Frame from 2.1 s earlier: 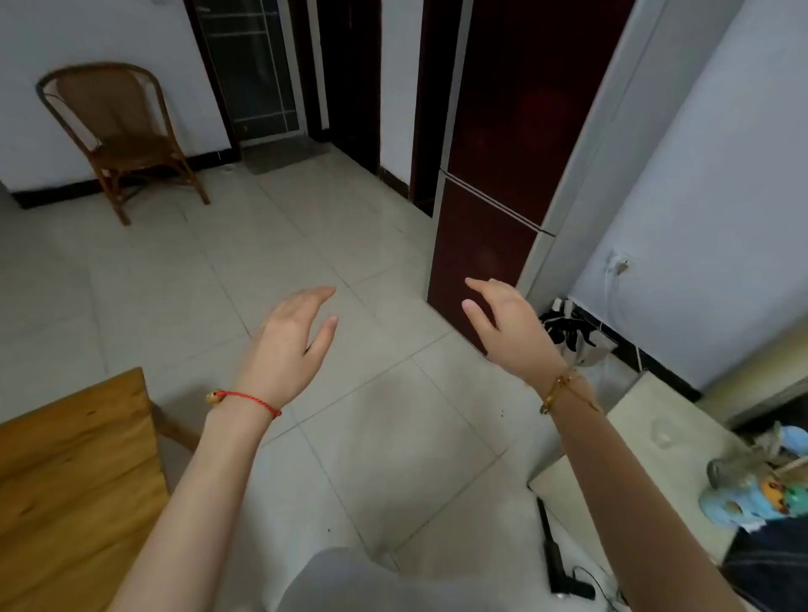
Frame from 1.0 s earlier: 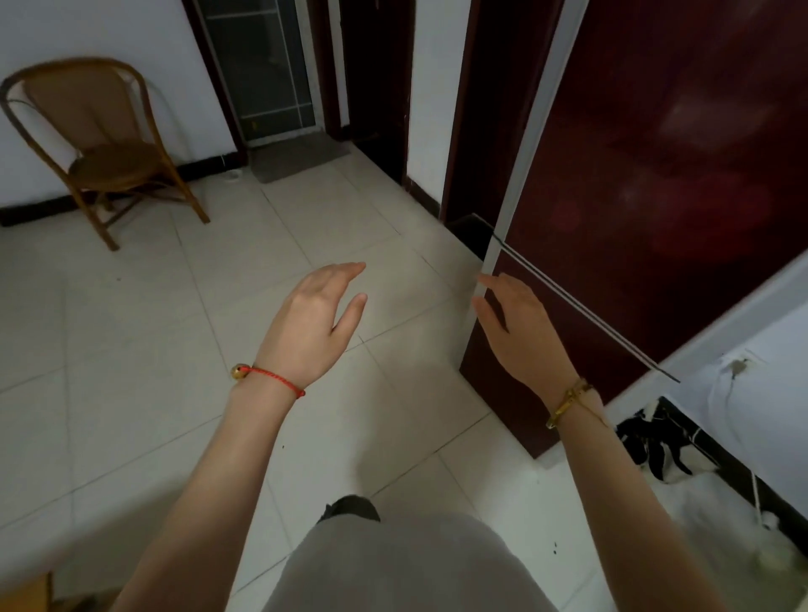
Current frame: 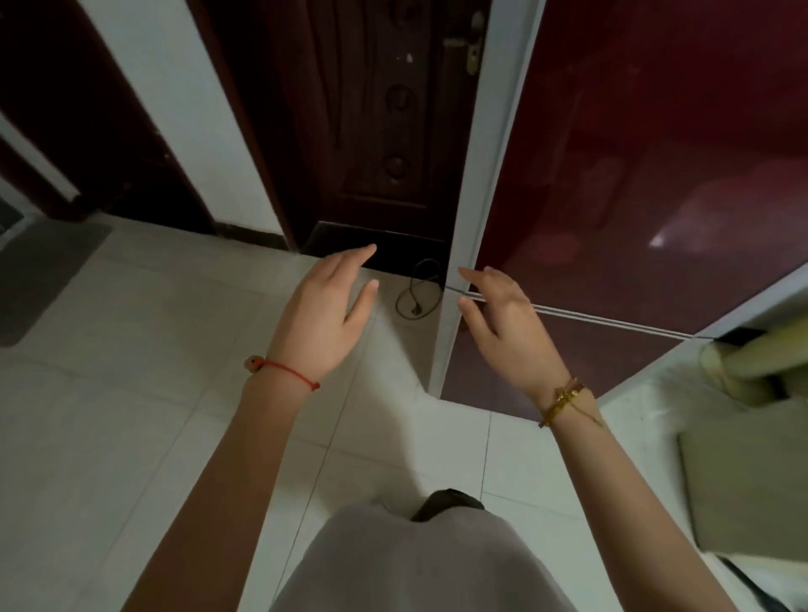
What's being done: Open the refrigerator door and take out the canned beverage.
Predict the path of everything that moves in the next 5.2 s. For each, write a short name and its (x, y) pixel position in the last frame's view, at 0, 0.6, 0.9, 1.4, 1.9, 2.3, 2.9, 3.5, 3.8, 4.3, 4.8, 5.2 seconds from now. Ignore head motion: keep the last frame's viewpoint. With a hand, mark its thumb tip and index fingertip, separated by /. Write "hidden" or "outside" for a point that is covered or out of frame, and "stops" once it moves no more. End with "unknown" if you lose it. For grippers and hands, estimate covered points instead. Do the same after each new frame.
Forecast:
dark red upper refrigerator door: (644, 158) (644, 158) (644, 158) (712, 146) (717, 194) (760, 247) outside outside outside outside outside outside
left hand: (373, 280)/(371, 243) (443, 189)/(442, 156) (472, 158)/(465, 132) (466, 164)/(470, 151) (467, 237)/(478, 243) (508, 352)/(548, 345) (667, 360)/(750, 361) outside outside outside outside outside
right hand: (463, 298)/(463, 273) (501, 241)/(505, 217) (493, 222)/(506, 196) (472, 221)/(494, 194) (491, 267)/(528, 241) (535, 353)/(624, 346) (761, 556)/outside outside outside outside outside outside

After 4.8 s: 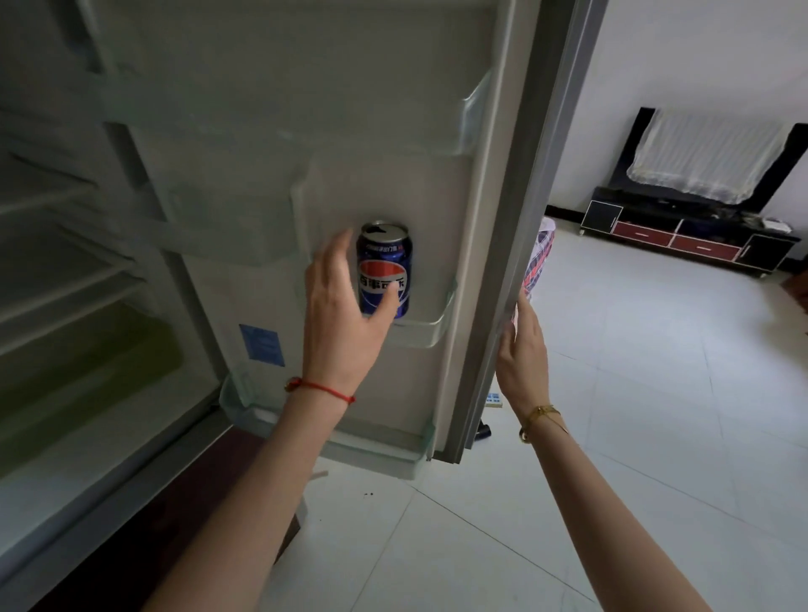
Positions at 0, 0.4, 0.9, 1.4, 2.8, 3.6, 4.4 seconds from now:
dark red upper refrigerator door: (328, 221) (331, 219) (315, 239) (348, 256) outside outside outside
blue Pepsi can: (384, 269) (383, 272) (360, 277) (298, 379) outside outside outside
left hand: (392, 280)/(348, 231) (408, 284)/(367, 248) (396, 290)/(343, 242) (341, 409)/(271, 319) outside outside outside
right hand: (508, 320)/(519, 288) (506, 323)/(523, 289) (500, 348)/(518, 309) (484, 420)/(502, 369) outside outside outside

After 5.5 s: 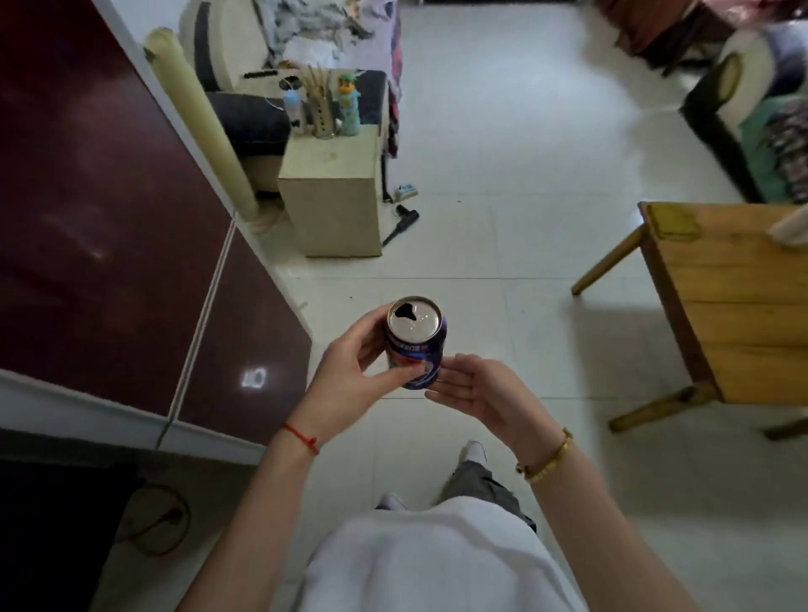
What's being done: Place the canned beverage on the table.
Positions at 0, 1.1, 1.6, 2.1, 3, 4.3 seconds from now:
blue Pepsi can: (415, 341) outside outside outside outside outside
left hand: (415, 375)/(404, 311) outside outside outside outside outside
right hand: (453, 364)/(428, 369) outside outside outside outside outside

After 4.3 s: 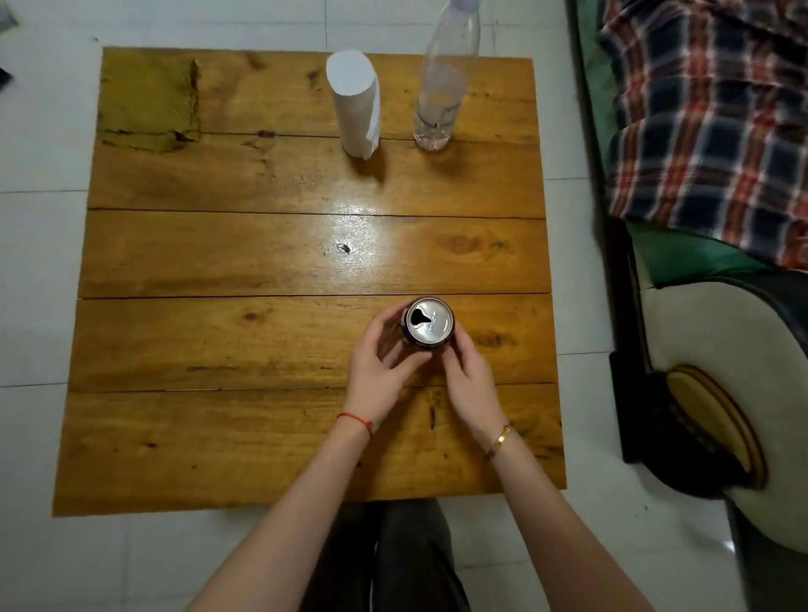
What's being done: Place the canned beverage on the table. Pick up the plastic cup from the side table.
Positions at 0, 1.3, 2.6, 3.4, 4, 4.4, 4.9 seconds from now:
left hand: (425, 362)/(406, 314) outside unknown
right hand: (444, 345)/(446, 314) (334, 593)/(343, 460) unknown

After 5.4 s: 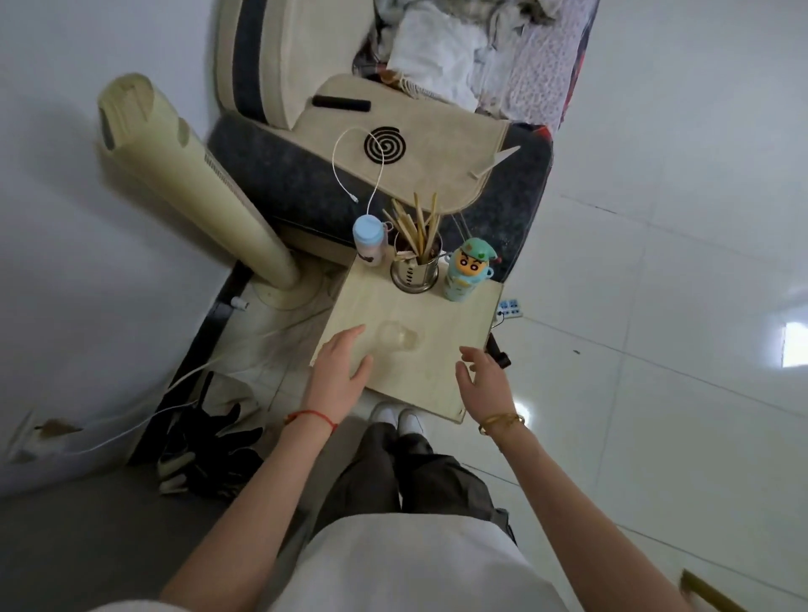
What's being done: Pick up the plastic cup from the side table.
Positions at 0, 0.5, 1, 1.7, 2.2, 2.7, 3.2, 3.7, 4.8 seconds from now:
clear plastic cup: (396, 337) (396, 337) (412, 340) (453, 330) (524, 400) outside outside outside hidden
left hand: (368, 358)/(363, 326) (393, 356)/(388, 318) (415, 350)/(407, 323) (453, 352)/(451, 308) (515, 429)/(533, 377) outside outside outside unknown
right hand: (458, 365)/(458, 353) (445, 340)/(437, 337) (428, 342)/(426, 342) (473, 359)/(457, 357) (526, 444)/(509, 431) outside outside outside unknown

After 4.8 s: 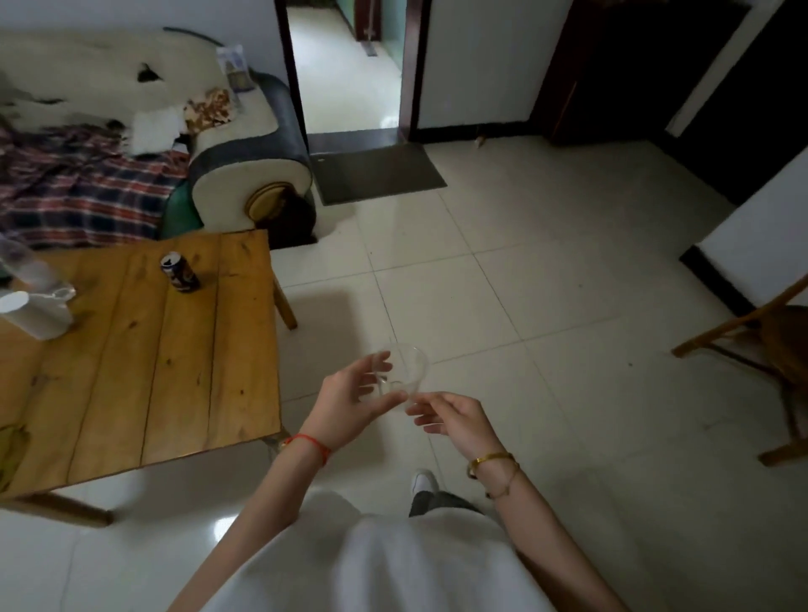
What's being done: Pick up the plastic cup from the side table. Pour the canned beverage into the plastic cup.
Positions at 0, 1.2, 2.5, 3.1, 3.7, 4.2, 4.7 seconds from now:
blue Pepsi can: (181, 273) (181, 273) (181, 273) (177, 265) (140, 186) (134, 156) (131, 155)
clear plastic cup: (401, 371) (208, 206) (160, 281) (164, 297) (139, 227) (145, 198) (149, 191)
left hand: (405, 395)/(388, 351) (225, 210)/(194, 206) (177, 271)/(148, 291) (179, 287)/(154, 306) (162, 219)/(121, 233) (166, 192)/(125, 202) (170, 185)/(129, 184)
right hand: (430, 398)/(412, 402) (238, 214)/(232, 228) (193, 260)/(192, 257) (182, 275)/(173, 264) (158, 197)/(126, 187) (157, 165)/(107, 150) (158, 162)/(103, 147)

